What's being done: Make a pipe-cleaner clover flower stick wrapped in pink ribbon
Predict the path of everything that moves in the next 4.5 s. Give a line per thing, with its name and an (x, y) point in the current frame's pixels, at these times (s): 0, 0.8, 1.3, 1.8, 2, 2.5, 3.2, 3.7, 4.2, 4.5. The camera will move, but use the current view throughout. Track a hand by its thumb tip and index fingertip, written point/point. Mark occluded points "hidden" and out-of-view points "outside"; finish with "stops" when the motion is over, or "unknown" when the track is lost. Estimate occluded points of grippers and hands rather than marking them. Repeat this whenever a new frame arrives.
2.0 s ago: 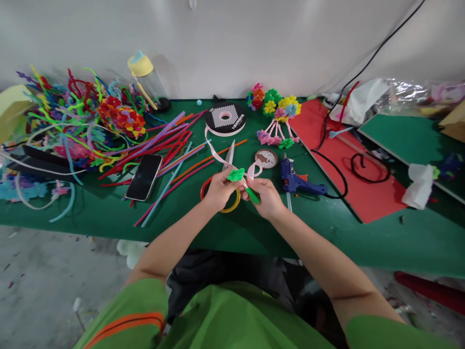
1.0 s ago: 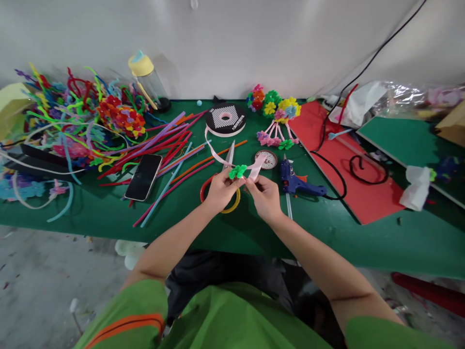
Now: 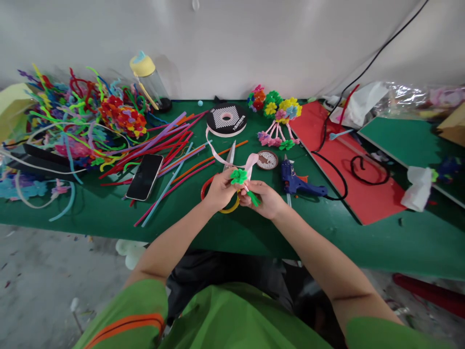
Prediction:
green pipe-cleaner clover stick: (244, 185) (244, 179) (244, 181) (244, 183) (244, 183) (243, 177) (242, 179) (242, 182) (243, 174) (242, 175)
pink satin ribbon: (250, 165) (257, 168) (258, 169) (252, 170) (250, 171) (257, 169) (253, 169) (249, 164) (257, 166) (257, 168)
right hand: (244, 183)/(244, 192) (247, 177)/(247, 186) (251, 176)/(249, 191) (247, 178)/(244, 190) (246, 181)/(243, 191) (248, 177)/(248, 188) (248, 177)/(247, 190) (244, 182)/(245, 192) (248, 175)/(248, 184) (246, 178)/(249, 188)

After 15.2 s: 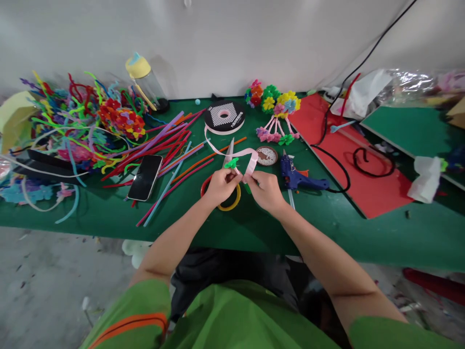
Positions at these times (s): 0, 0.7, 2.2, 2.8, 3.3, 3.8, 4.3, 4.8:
pink satin ribbon: (252, 162) (248, 161) (248, 159) (245, 161) (250, 161) (249, 162) (239, 160) (245, 160)
right hand: (246, 175)/(250, 188) (242, 177)/(241, 183) (244, 172)/(246, 182) (245, 181)/(250, 192) (244, 174)/(246, 184) (247, 175)/(247, 189) (242, 179)/(241, 185) (243, 175)/(242, 184)

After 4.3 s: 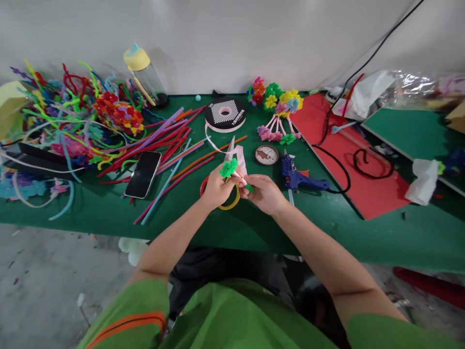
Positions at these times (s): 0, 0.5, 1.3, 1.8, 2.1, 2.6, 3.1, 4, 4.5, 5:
green pipe-cleaner clover stick: (237, 176) (235, 171) (234, 170) (235, 175) (235, 174) (234, 168) (233, 172) (235, 168) (234, 168) (235, 174)
pink satin ribbon: (240, 159) (247, 158) (253, 163) (247, 162) (245, 161) (250, 162) (250, 161) (247, 160) (250, 162) (244, 161)

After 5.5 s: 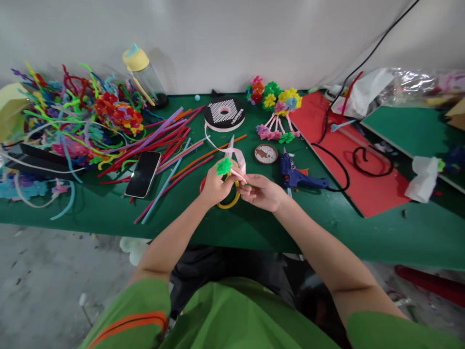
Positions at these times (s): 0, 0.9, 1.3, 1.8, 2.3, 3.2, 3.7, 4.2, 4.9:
pink satin ribbon: (240, 159) (250, 162) (244, 161) (247, 161) (252, 160) (242, 158) (247, 159) (249, 159) (242, 159)

